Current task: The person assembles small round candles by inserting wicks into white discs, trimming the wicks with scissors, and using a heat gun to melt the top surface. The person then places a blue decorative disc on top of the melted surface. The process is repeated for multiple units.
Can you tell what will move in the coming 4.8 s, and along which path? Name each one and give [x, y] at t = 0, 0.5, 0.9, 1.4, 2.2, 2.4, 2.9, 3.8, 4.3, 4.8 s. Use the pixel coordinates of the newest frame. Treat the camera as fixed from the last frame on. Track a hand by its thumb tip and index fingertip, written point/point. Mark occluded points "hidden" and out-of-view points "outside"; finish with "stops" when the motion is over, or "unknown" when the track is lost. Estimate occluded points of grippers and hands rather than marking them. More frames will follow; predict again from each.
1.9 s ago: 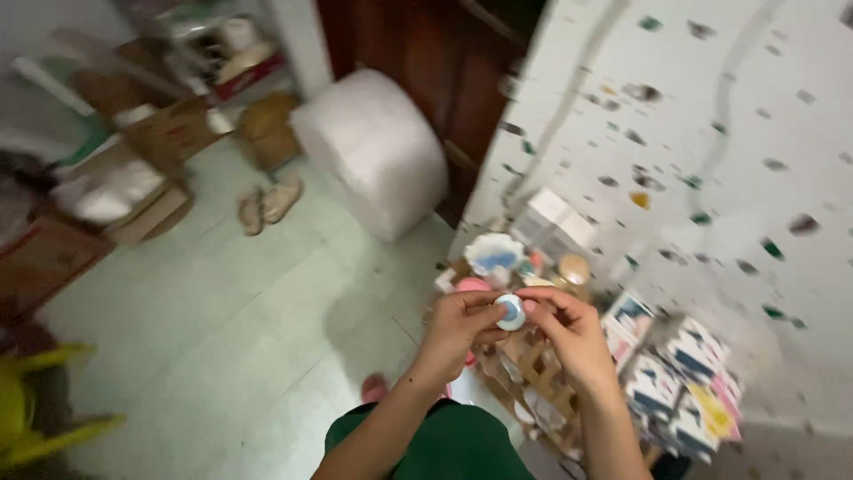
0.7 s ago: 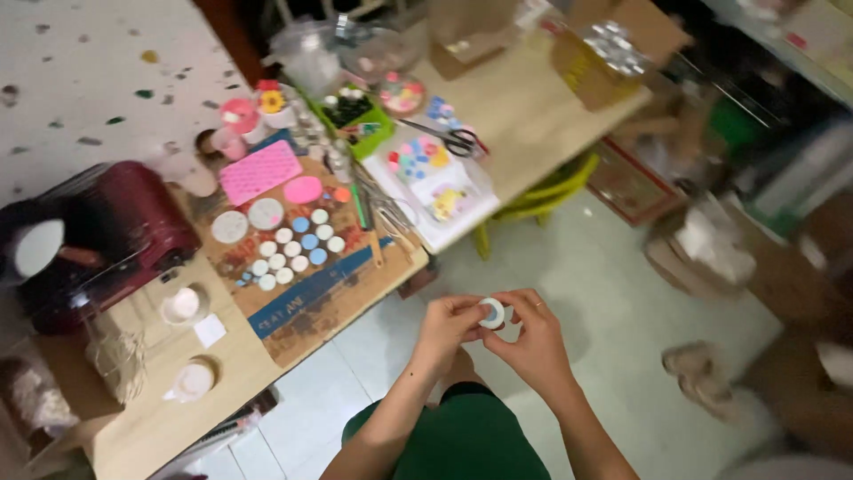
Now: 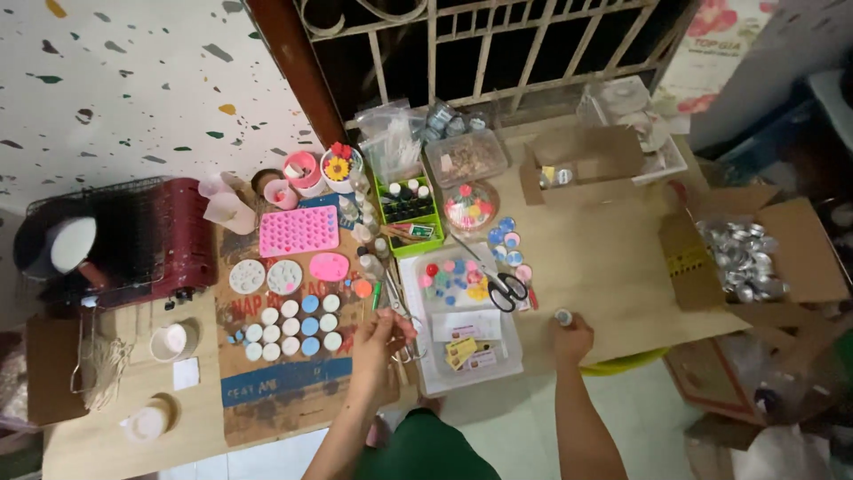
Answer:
white tealight candle: [253, 332] [253, 332] [253, 332] [253, 332] [253, 332] [264, 325] [193, 318] [164, 326] [189, 309] [164, 320]
left hand: [388, 309]/[400, 319] [445, 291]/[468, 292] [457, 321]/[453, 283] [295, 291]/[300, 285] [116, 359]/[114, 358] [141, 360]/[139, 357] [203, 322]/[219, 317] [143, 331]/[157, 319] [169, 307]/[198, 301] [144, 323]/[168, 308]
right hand: [556, 319]/[567, 320] [470, 295]/[471, 282] [449, 276]/[438, 272] [334, 310]/[332, 287] [253, 335]/[258, 322] [253, 335]/[272, 315] [190, 331]/[195, 311] [268, 329]/[272, 324] [123, 363]/[123, 358] [244, 360]/[249, 353]

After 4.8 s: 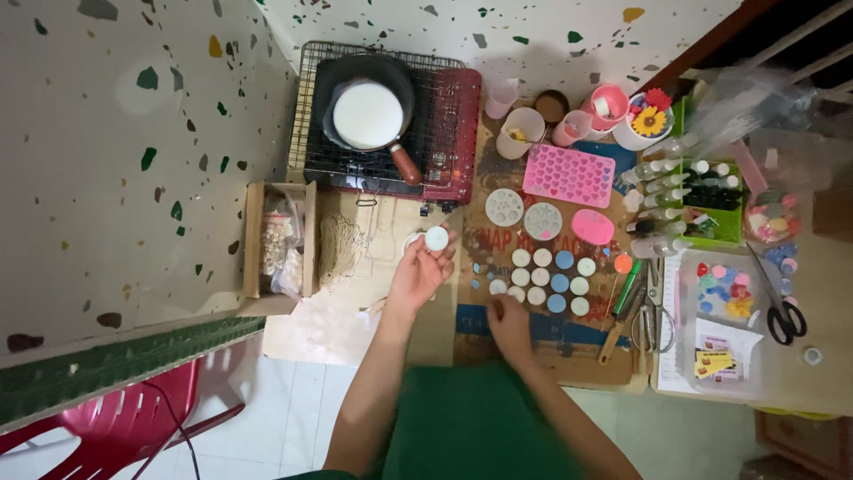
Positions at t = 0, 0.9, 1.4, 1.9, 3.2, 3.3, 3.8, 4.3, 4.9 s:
white tealight candle: [436, 239] [459, 256] [486, 264] [494, 272] [499, 274] [499, 275] [497, 266] [487, 257] [465, 271]
small pale blue wax decoration: hidden [506, 256] [488, 265] [495, 271] [502, 272] [501, 273] [506, 270] hidden hidden
left hand: [419, 237]/[442, 227] [443, 241]/[468, 252] [471, 247]/[487, 264] [482, 251]/[488, 271] [485, 244]/[501, 267] [488, 244]/[496, 267] [496, 237]/[495, 266] [487, 225]/[488, 257] [460, 252]/[461, 270]
right hand: [491, 303]/[492, 297] [510, 258]/[514, 250] [499, 267]/[496, 256] [495, 273]/[499, 258] [511, 289]/[514, 266] [509, 293]/[513, 265] [503, 276]/[503, 260] [514, 251]/[522, 239] [506, 273]/[510, 268]

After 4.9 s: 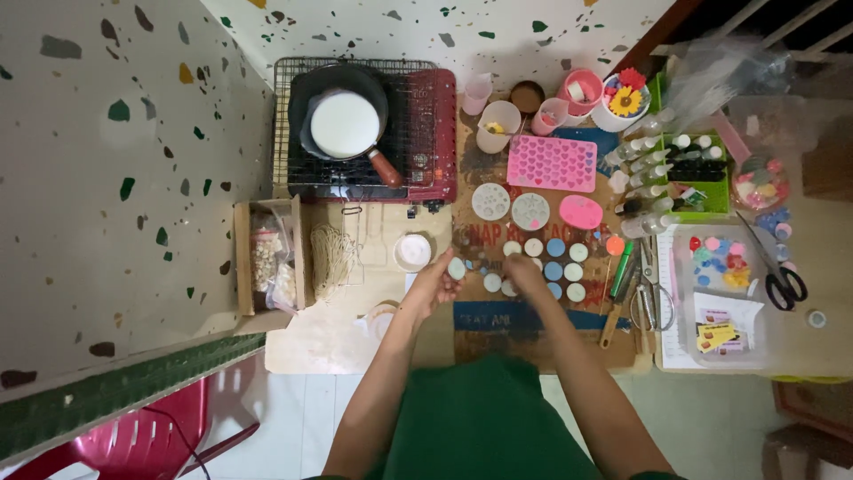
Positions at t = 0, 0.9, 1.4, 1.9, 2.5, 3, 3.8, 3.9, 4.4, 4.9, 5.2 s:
white tealight candle: [492, 283] [525, 267] [522, 278] [529, 290] [547, 306] [552, 299] [556, 302] [558, 304] [567, 304] [572, 307] [565, 297]
small pale blue wax decoration: hidden hidden hidden hidden [554, 321] [560, 314] [563, 309] [566, 310] [573, 311] [578, 314] [571, 304]
left hand: [450, 250]/[453, 267] [486, 267]/[484, 262] [521, 271]/[536, 261] [521, 271]/[549, 277] [541, 284]/[548, 293] [538, 283]/[547, 285] [541, 283]/[553, 286] [542, 286]/[555, 289] [550, 295]/[564, 286] [554, 296]/[571, 286] [556, 288]/[574, 273]
right hand: [500, 266]/[504, 261] [520, 282]/[537, 250] [545, 301]/[556, 270] [583, 314]/[579, 284] [564, 329]/[562, 316] [557, 318]/[566, 307] [552, 330]/[585, 294] [548, 327]/[580, 293] [551, 323]/[577, 289] [557, 326]/[585, 295] [618, 316]/[623, 301]

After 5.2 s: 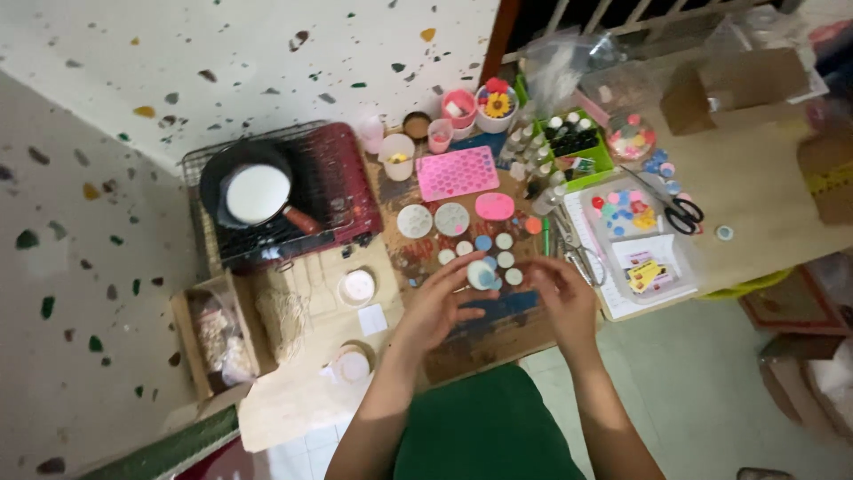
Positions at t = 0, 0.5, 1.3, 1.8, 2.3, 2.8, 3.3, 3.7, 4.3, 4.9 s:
white tealight candle: [481, 275] [526, 256] [640, 190] [640, 206] [636, 219] [648, 228] [657, 232] [614, 218] [543, 242] [486, 250]
black-handled scissors: [672, 203] [676, 205] [737, 237] [724, 263] [727, 278] [737, 289] [737, 300] [727, 308] [684, 266] [683, 262]
small pale blue wax decoration: [486, 279] [529, 258] [646, 192] [645, 212] [643, 225] [653, 234] [663, 240] [620, 222] [549, 241] [491, 248]
left hand: [467, 269]/[482, 252] [521, 257]/[523, 242] [632, 204]/[638, 187] [634, 231]/[651, 204] [631, 242]/[656, 215] [641, 249]/[668, 226] [651, 256]/[676, 233] [607, 245]/[624, 207] [537, 246]/[527, 228] [479, 251]/[466, 236]
right hand: [533, 278]/[534, 264] [690, 221]/[685, 217] [740, 275]/[744, 250] [747, 313]/[752, 274] [764, 325]/[751, 292] [765, 338]/[765, 299] [779, 339]/[760, 310] [702, 311]/[691, 310] [671, 280]/[680, 293] [673, 280]/[691, 288]

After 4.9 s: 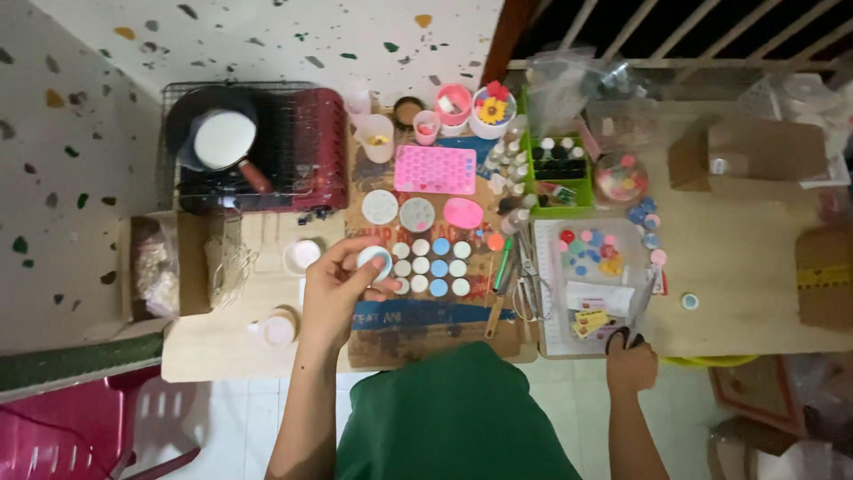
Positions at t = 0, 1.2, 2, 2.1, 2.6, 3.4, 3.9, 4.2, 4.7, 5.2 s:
white tealight candle: [375, 263] [375, 246] [378, 247] [378, 247] [378, 247] [378, 247] [378, 247] [378, 247] [379, 251] [398, 233]
small pale blue wax decoration: [381, 261] [377, 246] [380, 249] [380, 249] [380, 249] [380, 249] [380, 249] [380, 249] [380, 251] [400, 235]
blue decorative wax disc: hidden hidden hidden hidden hidden [632, 237] [620, 256] [612, 269] [597, 295] [549, 286]
left hand: [380, 261]/[377, 241] [368, 243]/[370, 241] [349, 246]/[356, 253] [347, 252]/[355, 260] [336, 286]/[331, 282] [361, 285]/[362, 280] [362, 278]/[361, 273] [339, 277]/[333, 271] [382, 265]/[375, 232] [404, 246]/[394, 227]
right hand: [621, 336]/[636, 349] [555, 380]/[559, 377] [603, 332]/[599, 343] [613, 320]/[612, 321] [596, 271]/[601, 262] [624, 247]/[638, 232] unknown

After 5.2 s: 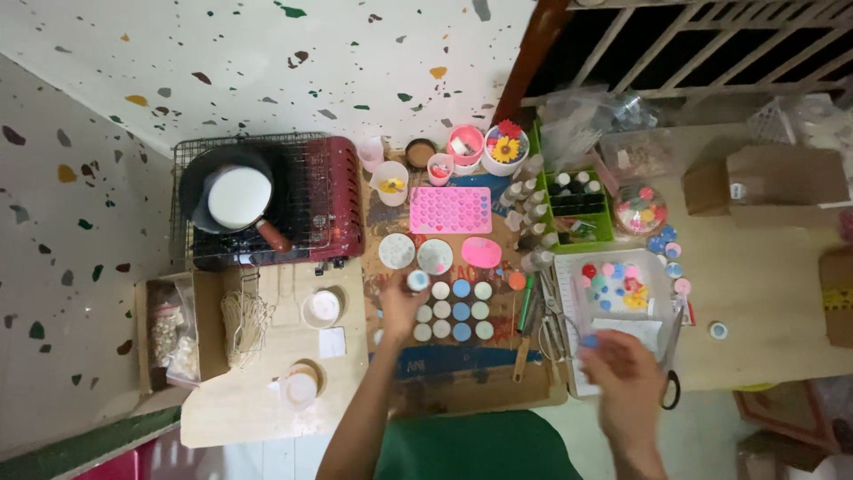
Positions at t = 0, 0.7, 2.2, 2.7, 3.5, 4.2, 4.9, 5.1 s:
white tealight candle: [418, 280] [601, 352] [588, 361] [591, 367] [599, 364] outside outside outside
small pale blue wax decoration: [421, 281] hidden [595, 357] [598, 367] [607, 369] outside outside outside
blue decorative wax disc: [588, 341] [595, 360] [592, 376] [595, 382] [590, 362] outside outside outside
left hand: [426, 293]/[414, 274] [592, 379]/[603, 337] [584, 374]/[586, 337] [598, 388]/[593, 348] [579, 350]/[602, 332] [642, 464]/[644, 476] outside outside
right hand: [585, 358]/[599, 336] [591, 374]/[599, 352] [604, 372]/[603, 352] [608, 381]/[606, 360] [589, 390]/[617, 351] outside outside outside

